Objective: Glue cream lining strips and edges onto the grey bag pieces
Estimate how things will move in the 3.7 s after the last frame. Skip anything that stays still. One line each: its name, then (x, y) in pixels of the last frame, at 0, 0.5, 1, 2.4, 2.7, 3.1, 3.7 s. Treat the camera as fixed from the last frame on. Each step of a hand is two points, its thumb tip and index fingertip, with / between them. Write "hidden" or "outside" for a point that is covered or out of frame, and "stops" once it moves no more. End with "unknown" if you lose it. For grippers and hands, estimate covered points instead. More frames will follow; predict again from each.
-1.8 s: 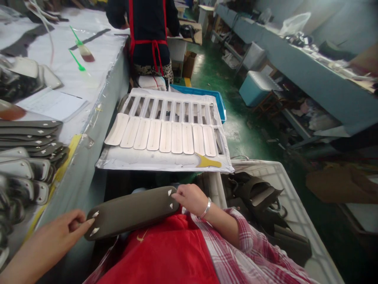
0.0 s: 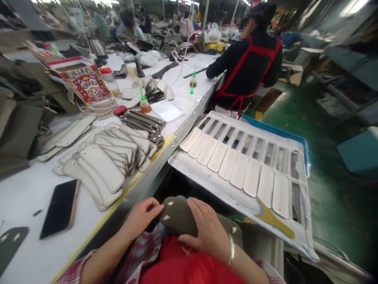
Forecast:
dark grey rounded strip with metal tabs: (200, 225) (194, 219) (193, 219) (200, 225) (200, 224) (201, 227) (198, 222)
left hand: (161, 204)/(158, 212) (163, 204)/(159, 210) (163, 204)/(158, 210) (189, 241)/(198, 206) (191, 236)/(196, 207) (193, 240)/(200, 209) (181, 234)/(194, 215)
right hand: (183, 237)/(189, 202) (173, 227)/(178, 198) (171, 227)/(176, 198) (204, 249)/(209, 210) (205, 248)/(209, 211) (206, 250)/(208, 212) (208, 251)/(204, 217)

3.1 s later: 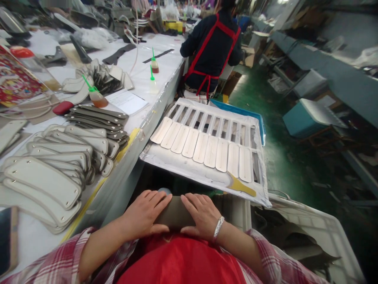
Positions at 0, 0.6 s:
left hand: (167, 228)/(172, 197) (156, 227)/(167, 204)
right hand: (181, 232)/(181, 197) (183, 232)/(177, 204)

